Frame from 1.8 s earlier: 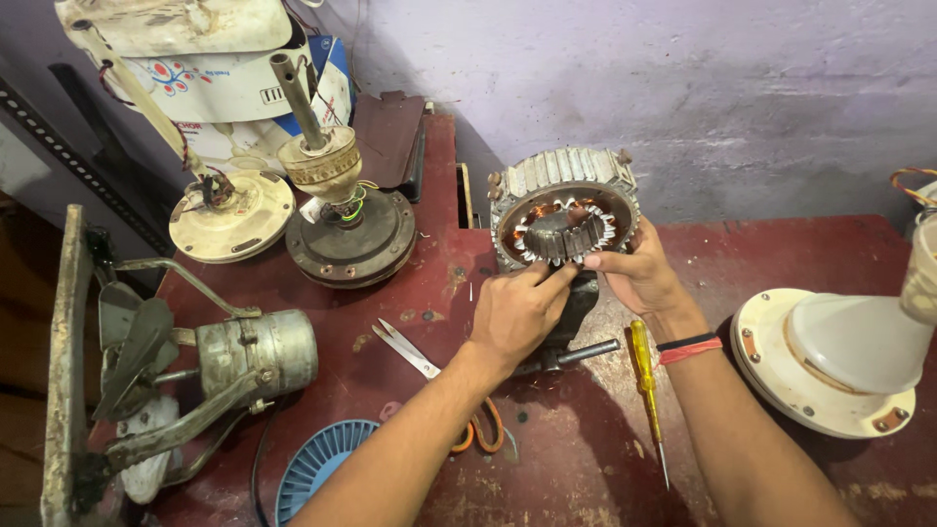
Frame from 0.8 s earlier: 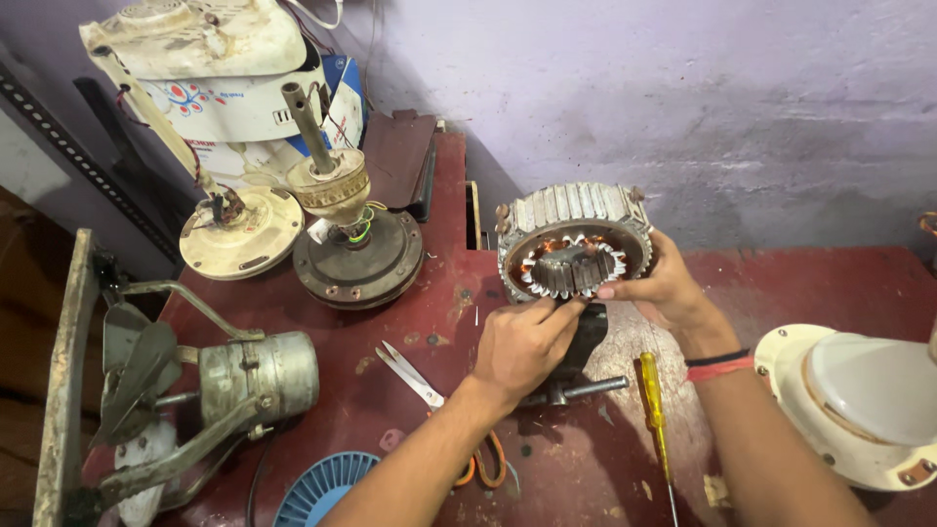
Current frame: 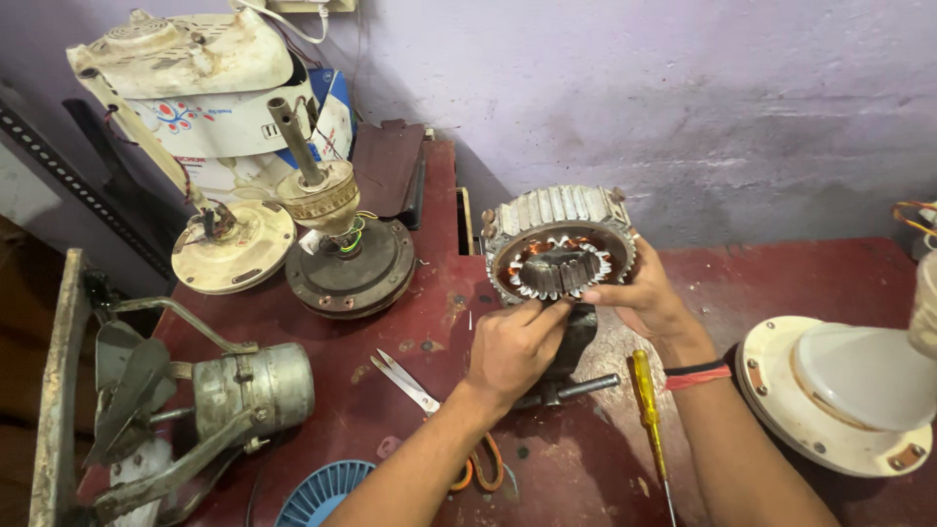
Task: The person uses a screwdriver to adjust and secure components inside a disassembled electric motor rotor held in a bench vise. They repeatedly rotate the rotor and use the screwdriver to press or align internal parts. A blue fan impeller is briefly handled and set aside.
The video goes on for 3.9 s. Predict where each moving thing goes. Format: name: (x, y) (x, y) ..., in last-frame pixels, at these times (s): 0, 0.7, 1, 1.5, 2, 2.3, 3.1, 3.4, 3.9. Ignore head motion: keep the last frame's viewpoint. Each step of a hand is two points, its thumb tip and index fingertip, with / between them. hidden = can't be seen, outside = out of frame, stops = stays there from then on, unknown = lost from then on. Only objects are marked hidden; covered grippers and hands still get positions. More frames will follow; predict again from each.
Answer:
left hand: (563, 318)/(567, 304) (560, 317)/(561, 300) (567, 322)/(570, 301) (566, 337)/(592, 294) (570, 344)/(601, 301) (569, 341)/(589, 301) (570, 348)/(601, 308) (562, 323)/(561, 301) (548, 330)/(566, 276)
right hand: (588, 295)/(588, 234) (605, 296)/(602, 243) (617, 300)/(628, 289) (597, 350)/(605, 351) (607, 404)/(618, 405) (618, 424)/(625, 413) (619, 371)/(632, 365) (598, 311)/(616, 309) (587, 296)/(601, 294)

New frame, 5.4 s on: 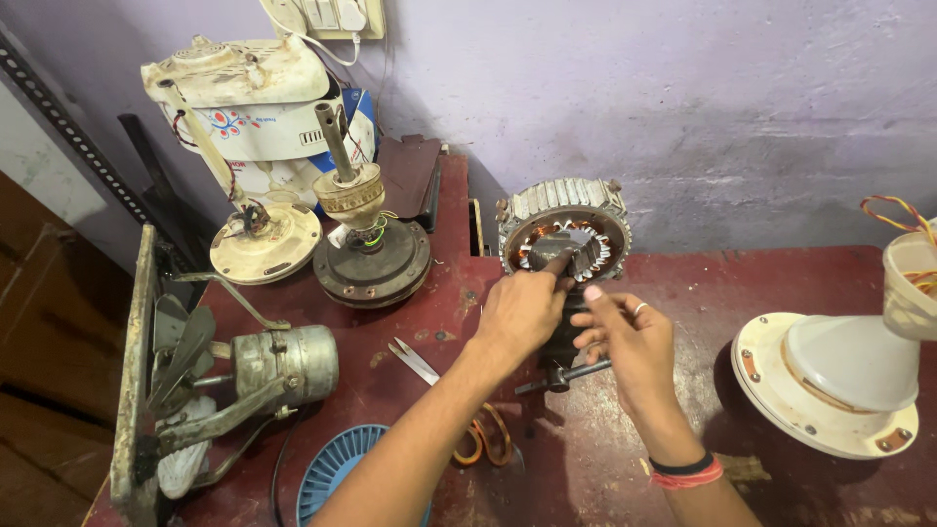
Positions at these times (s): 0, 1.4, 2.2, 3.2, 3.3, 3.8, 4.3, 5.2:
left hand: (566, 283)/(568, 255) (569, 288)/(566, 257) (561, 276)/(560, 265) (566, 279)/(563, 242) (557, 279)/(557, 249) (578, 308)/(573, 316) (597, 321)/(596, 327) (596, 345)/(608, 339)
right hand: (596, 294)/(588, 304) (589, 300)/(590, 289) (582, 308)/(591, 294) (610, 308)/(639, 282) (611, 290)/(658, 241) (583, 288)/(584, 235) (583, 289)/(585, 238) (587, 283)/(587, 235)

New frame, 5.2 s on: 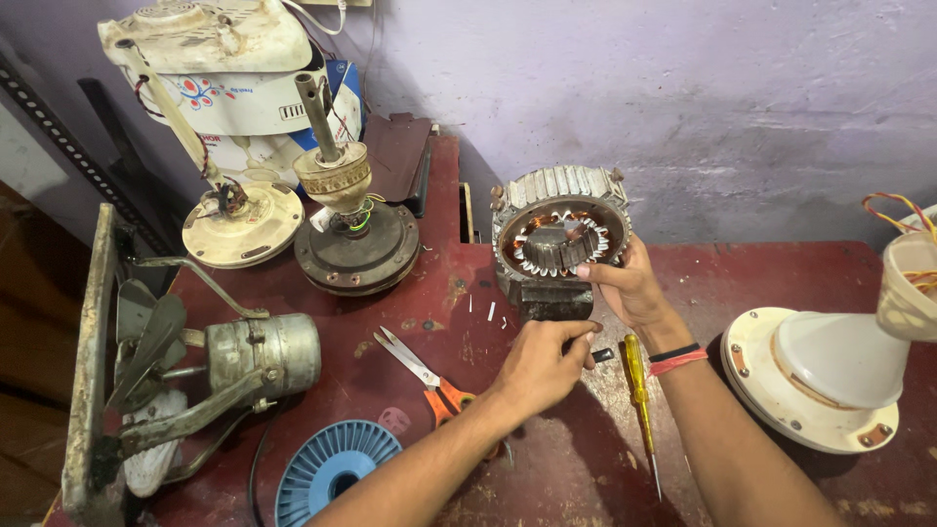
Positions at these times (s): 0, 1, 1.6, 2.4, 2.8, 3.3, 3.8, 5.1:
ribbed metal motor stator with copper windings: (561, 227) (562, 228) (564, 228) (557, 223) (557, 223) (557, 223) (547, 219) (521, 210)
yellow-handled screwdriver: (641, 401) (641, 401) (641, 401) (641, 401) (641, 401) (641, 401) (641, 401) (681, 334)
left hand: (588, 336)/(600, 329) (580, 336)/(584, 330) (575, 332)/(580, 325) (550, 300)/(498, 284) (543, 303)/(521, 291) (482, 332)/(467, 300) (479, 286)/(474, 255) (459, 293)/(468, 240)
right hand: (580, 271)/(582, 221) (584, 279)/(582, 222) (585, 275)/(590, 224) (590, 343)/(586, 331) (590, 351)/(587, 341) (631, 338)/(630, 331) (502, 373)/(503, 346) (677, 364)/(677, 328)

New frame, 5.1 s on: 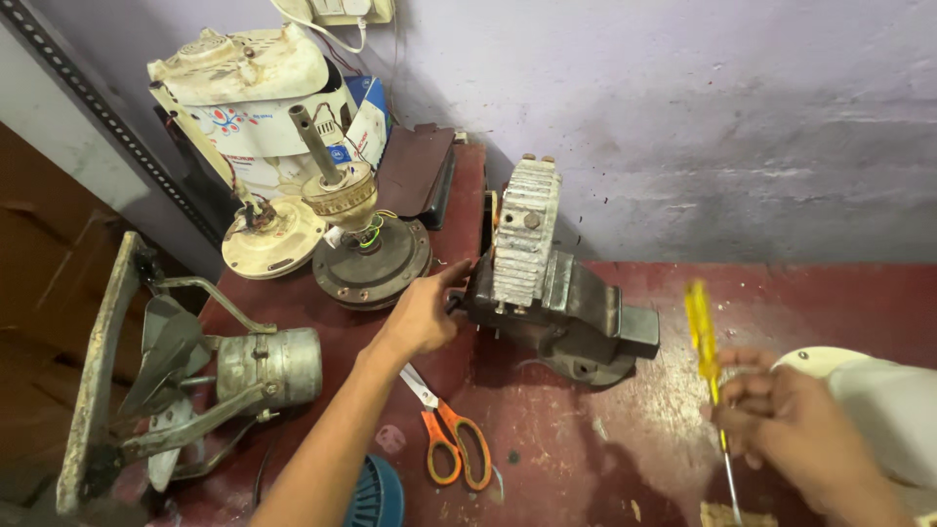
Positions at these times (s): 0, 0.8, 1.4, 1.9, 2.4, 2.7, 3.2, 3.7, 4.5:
ribbed metal motor stator with copper windings: (527, 234) (527, 234) (527, 234) (545, 211) (540, 211) stops
yellow-handled screwdriver: (712, 378) (671, 226) (665, 291) (650, 292) (641, 266) (642, 262) (644, 264) (656, 277) (641, 262)
left hand: (460, 311)/(473, 254) (463, 270)/(464, 243) (488, 279)/(464, 198) (532, 276)/(499, 224) (530, 274)/(507, 230) (530, 274)/(505, 228) (528, 276)/(503, 228) (531, 274)/(504, 216) (531, 275)/(499, 220)
right hand: (709, 408)/(715, 365) (632, 237)/(644, 231) (622, 269)/(631, 264) (609, 268)/(619, 272) (606, 253)/(610, 260) (607, 251)/(610, 260) (611, 251)/(618, 260) (607, 255)/(607, 261) (607, 250)/(607, 259)

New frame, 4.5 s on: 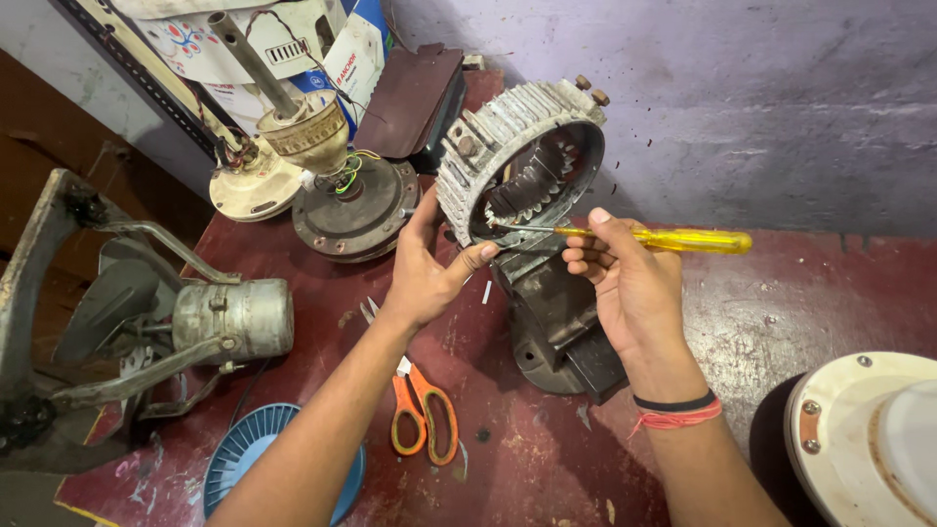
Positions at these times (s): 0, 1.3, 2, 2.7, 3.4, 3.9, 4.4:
yellow-handled screwdriver: (632, 236) (624, 231) (619, 228) (651, 235) (668, 296) (639, 351) (639, 351)
left hand: (498, 245)/(467, 174) (499, 247)/(473, 192) (497, 248)/(469, 191) (510, 232)/(478, 186) (504, 229)/(479, 189) (467, 258)/(459, 182) (450, 261)/(464, 203)
right hand: (602, 217)/(603, 228) (600, 213)/(598, 224) (601, 213)/(593, 219) (624, 214)/(626, 228) (656, 305)/(671, 312) (643, 256)/(654, 256) (494, 270)/(515, 212)

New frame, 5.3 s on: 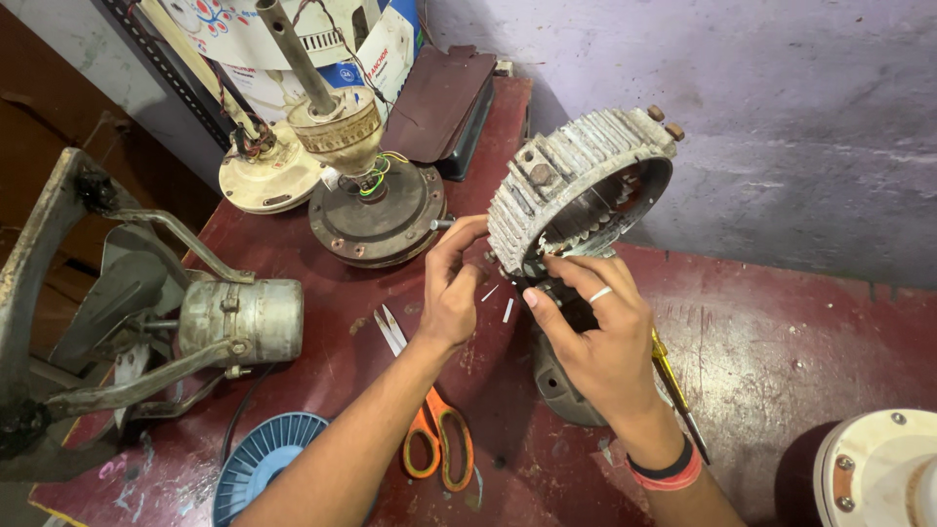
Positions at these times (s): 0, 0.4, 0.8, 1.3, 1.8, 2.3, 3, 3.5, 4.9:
ribbed metal motor stator with copper windings: (583, 192) (579, 205) (576, 215) (588, 215) (596, 240) (576, 251) (581, 256) (588, 257) (579, 257)
dark metal bench vise: (559, 363) (558, 356) (566, 369) (561, 353) (548, 340) (543, 381) stops
left hand: (475, 267)/(501, 225) (460, 267)/(483, 201) (469, 269)/(489, 218) (460, 307)/(460, 236) (479, 256)/(501, 203) (560, 315)/(537, 234) (566, 328)/(542, 241) (575, 340)/(540, 246) (561, 327)/(533, 247)
right hand: (531, 293)/(550, 258) (535, 299)/(591, 264) (527, 322)/(626, 230) (585, 320)/(621, 245) (615, 308)/(628, 251) (589, 341)/(654, 231) (580, 344)/(595, 267) (586, 340)/(616, 252) (570, 347)/(595, 268)

